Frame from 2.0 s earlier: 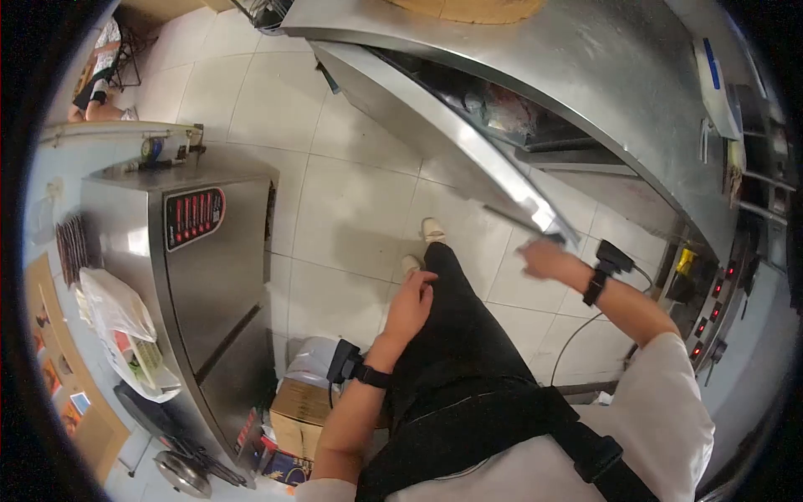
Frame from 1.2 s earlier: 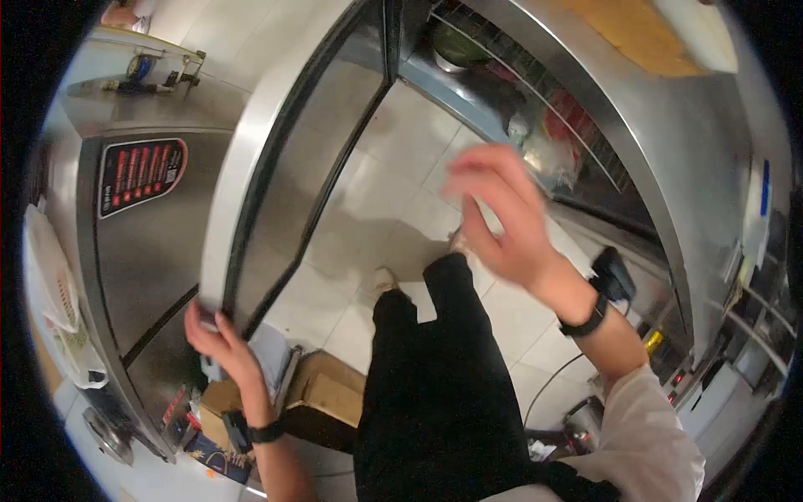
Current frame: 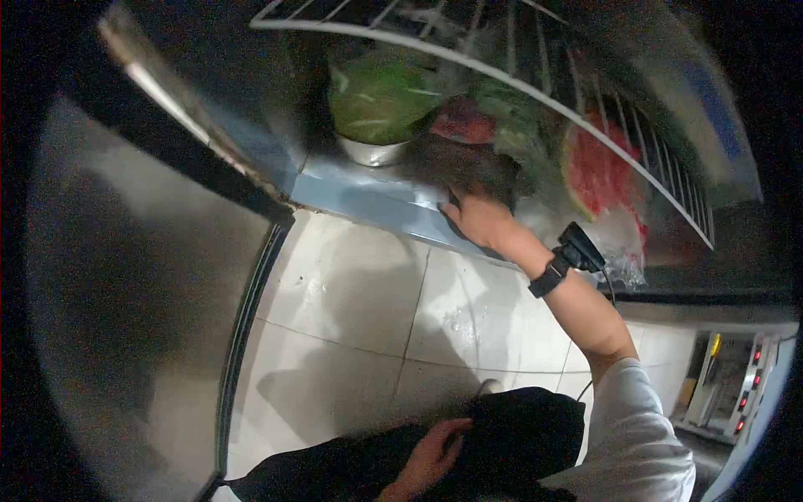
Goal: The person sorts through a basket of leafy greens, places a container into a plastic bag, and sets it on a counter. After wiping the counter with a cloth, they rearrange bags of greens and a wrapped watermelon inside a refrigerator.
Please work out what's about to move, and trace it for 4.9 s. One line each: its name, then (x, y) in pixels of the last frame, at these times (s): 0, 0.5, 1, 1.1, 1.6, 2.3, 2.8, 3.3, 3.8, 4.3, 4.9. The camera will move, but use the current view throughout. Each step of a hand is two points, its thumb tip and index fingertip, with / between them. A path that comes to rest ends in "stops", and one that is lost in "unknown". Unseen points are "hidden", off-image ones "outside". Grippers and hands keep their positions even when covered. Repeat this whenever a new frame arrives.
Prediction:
left hand: (459, 440)/(457, 419) (479, 449)/(477, 432) unknown
right hand: (440, 207)/(444, 191) (475, 276)/(466, 249) unknown

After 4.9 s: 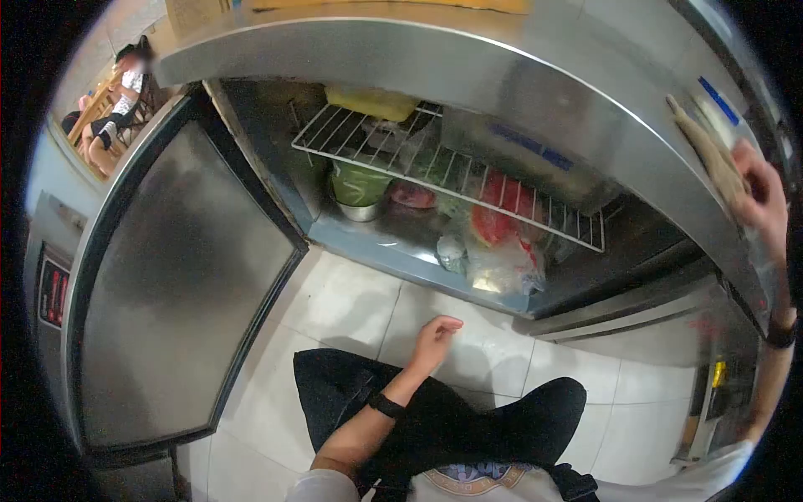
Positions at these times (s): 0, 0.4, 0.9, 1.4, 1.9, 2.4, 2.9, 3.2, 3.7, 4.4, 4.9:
brown wiping cloth: (710, 157) (378, 253) (368, 241) (392, 222) (382, 223) (401, 213) stops
large plastic bag of leafy greens: (449, 182) (449, 182) (449, 182) (449, 182) (449, 182) (420, 165) (401, 226) (342, 259) (318, 279) stops
left hand: (450, 330)/(458, 323) (405, 336)/(413, 332) (418, 382)/(419, 375) (418, 388)/(420, 383) (413, 389)/(414, 382) (390, 372)/(394, 363) (341, 290)/(350, 277) (332, 301)/(352, 290) (312, 301)/(327, 292) (316, 306)/(333, 297) unknown
right hand: (732, 200)/(735, 184) (417, 283)/(404, 264) (392, 247)/(387, 235) (394, 234)/(396, 230) (388, 232)/(391, 232) (421, 165)/(433, 151) (410, 234)/(418, 214) (364, 306)/(346, 283) (390, 212)/(390, 202) (477, 164)/(481, 157) (426, 199)/(429, 192)

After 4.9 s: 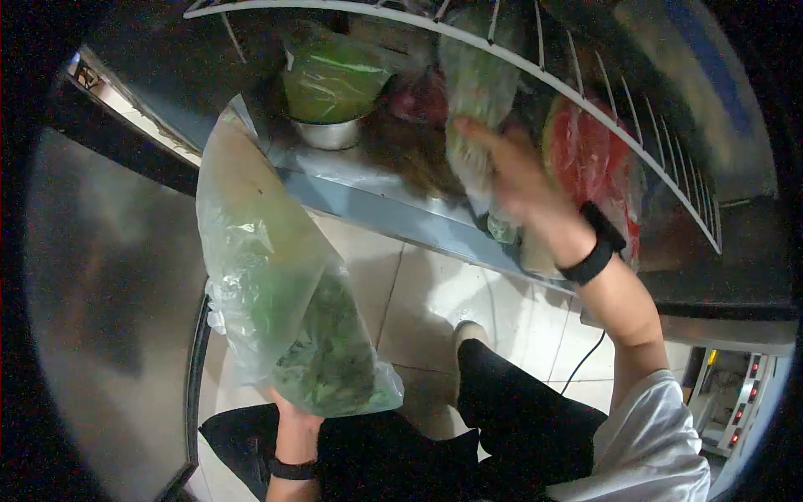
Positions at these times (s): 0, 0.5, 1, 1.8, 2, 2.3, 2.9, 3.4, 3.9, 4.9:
brown wiping cloth: (427, 169) (427, 169) (427, 169) (427, 169) (427, 169) (427, 169) (427, 169) (427, 169) (427, 169) (380, 162)
large plastic bag of leafy greens: (269, 290) (270, 296) (272, 290) (274, 281) (267, 283) (307, 348) (308, 269) (313, 277) stops
knotted bag of green stalks with red band: (479, 107) (427, 139) (295, 227) (299, 227) (296, 233) (225, 249) (244, 301) (253, 301) stops
small bag of red food: (418, 98) (418, 98) (418, 98) (418, 98) (418, 98) (424, 102) (434, 108) (375, 88) stops
bagged lettuce: hidden hidden (484, 125) (484, 125) (484, 125) (484, 125) (484, 125) (498, 88) (494, 102) (508, 106)
right hand: (467, 131)/(466, 116) (425, 229)/(455, 173) (357, 369)/(347, 288) (436, 243)/(438, 187) (470, 225)/(458, 175) (421, 322)/(427, 213) (445, 108)/(460, 90) (499, 110)/(511, 84) (508, 62)/(529, 45) (326, 189)/(310, 160)

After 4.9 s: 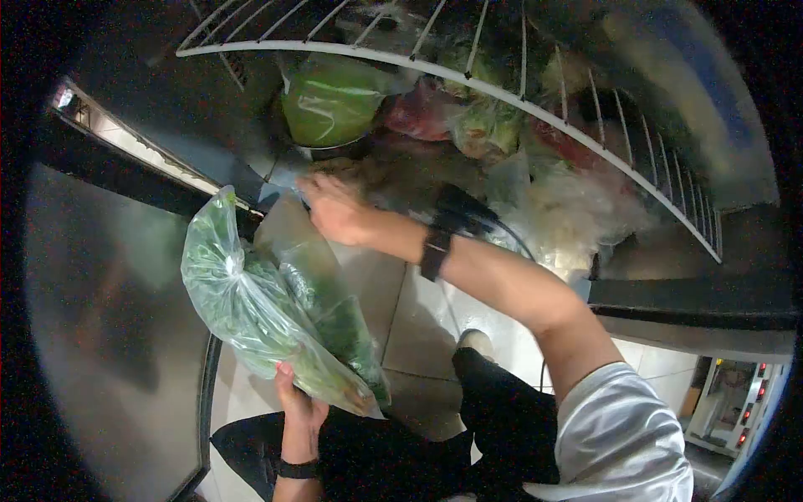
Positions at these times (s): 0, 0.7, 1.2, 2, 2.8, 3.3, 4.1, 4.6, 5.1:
brown wiping cloth: (370, 182) (418, 182) (389, 180) (389, 180) (389, 180) hidden hidden hidden hidden
large plastic bag of leafy greens: (320, 295) (302, 282) (301, 285) (302, 287) (301, 288) (302, 290) (308, 296) (300, 302) (307, 297)
knotted bag of green stalks with red band: (261, 311) (243, 307) (246, 308) (247, 310) (250, 312) (243, 311) (247, 315) (243, 316) (240, 316)
plastic-wrapped watermelon slice: (571, 148) (571, 148) (541, 152) (544, 131) (454, 145) (349, 189) (372, 178) stops
bag of pale white food: (562, 238) (562, 238) (562, 238) (562, 238) (562, 238) (562, 238) (514, 206) (514, 134) (516, 123)
small clear bag of green vegetables: (508, 195) (508, 195) (508, 195) (508, 195) (508, 195) (508, 195) (508, 195) (508, 195) (528, 184)
left hand: (280, 364)/(294, 341) (269, 360)/(279, 339) (265, 363)/(276, 344) (268, 367)/(276, 347) (267, 365)/(279, 352) (271, 364)/(279, 348) (284, 370)/(292, 351) (270, 370)/(277, 354) (264, 365)/(274, 352)
right hand: (322, 210)/(305, 184) (415, 227)/(400, 201) (497, 155)/(493, 110) (541, 132)/(542, 115) (509, 150)/(513, 122) (364, 193)/(339, 186) (499, 266)/(541, 215) (500, 145)/(533, 115) (532, 193)/(542, 178)

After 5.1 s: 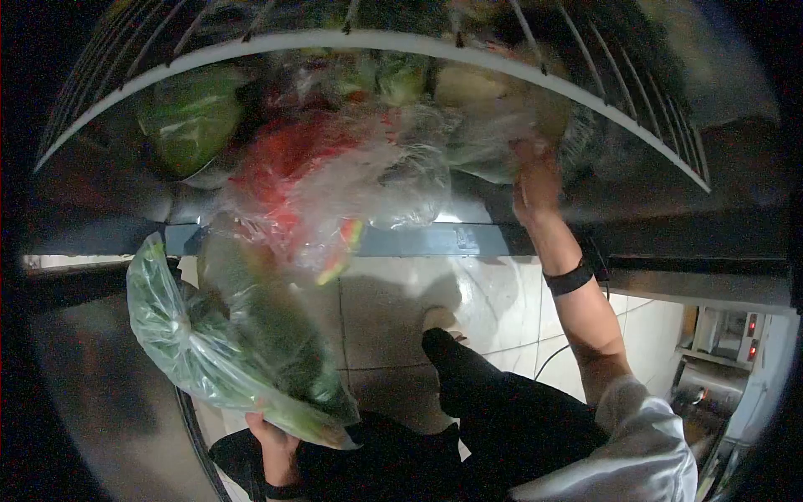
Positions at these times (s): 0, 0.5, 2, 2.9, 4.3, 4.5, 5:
large plastic bag of leafy greens: (276, 320) (274, 326) (273, 301) (303, 243) hidden hidden hidden
knotted bag of green stalks with red band: (216, 361) (214, 363) (194, 373) (418, 249) (518, 85) (476, 89) (476, 89)
small clear bag of green vegetables: (492, 141) (508, 126) (478, 85) hidden hidden hidden hidden
left hand: (254, 406)/(260, 386) (251, 408)/(256, 388) (269, 409)/(266, 381) (413, 400)/(373, 351) (351, 352)/(349, 334) (354, 357)/(353, 341) (350, 358)/(349, 341)
right hand: (499, 151)/(507, 132) (543, 141)/(524, 121) (509, 119)/(523, 96) (406, 330)/(383, 299) (523, 89)/(518, 85) (471, 148)/(506, 113) (290, 194)/(281, 157)

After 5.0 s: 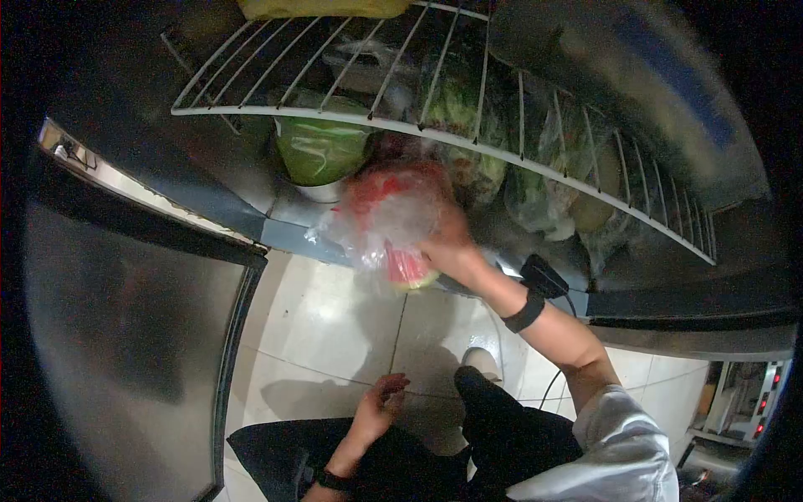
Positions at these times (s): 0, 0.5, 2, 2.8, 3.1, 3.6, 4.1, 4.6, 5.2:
brown wiping cloth: hidden hidden (450, 208) (559, 249) (543, 264) stops
plastic-wrapped watermelon slice: (395, 220) (438, 235) (354, 259) (422, 210) (413, 209) (414, 208) (412, 207) (412, 207) (400, 211)
left hand: (400, 394)/(402, 378) (392, 370)/(393, 354) (396, 345)/(392, 336) (470, 296)/(452, 277) (420, 324)/(379, 292) (409, 400)/(410, 385) (425, 396)/(427, 377) (434, 305)/(400, 266) (352, 280)/(337, 254)
right hand: (399, 238)/(393, 201) (468, 191)/(459, 182) (400, 289)/(378, 268) (533, 264)/(542, 245) (424, 294)/(403, 267) (459, 160)/(460, 137) (503, 212)/(514, 186) (488, 172)/(489, 155) (532, 143)/(537, 137)

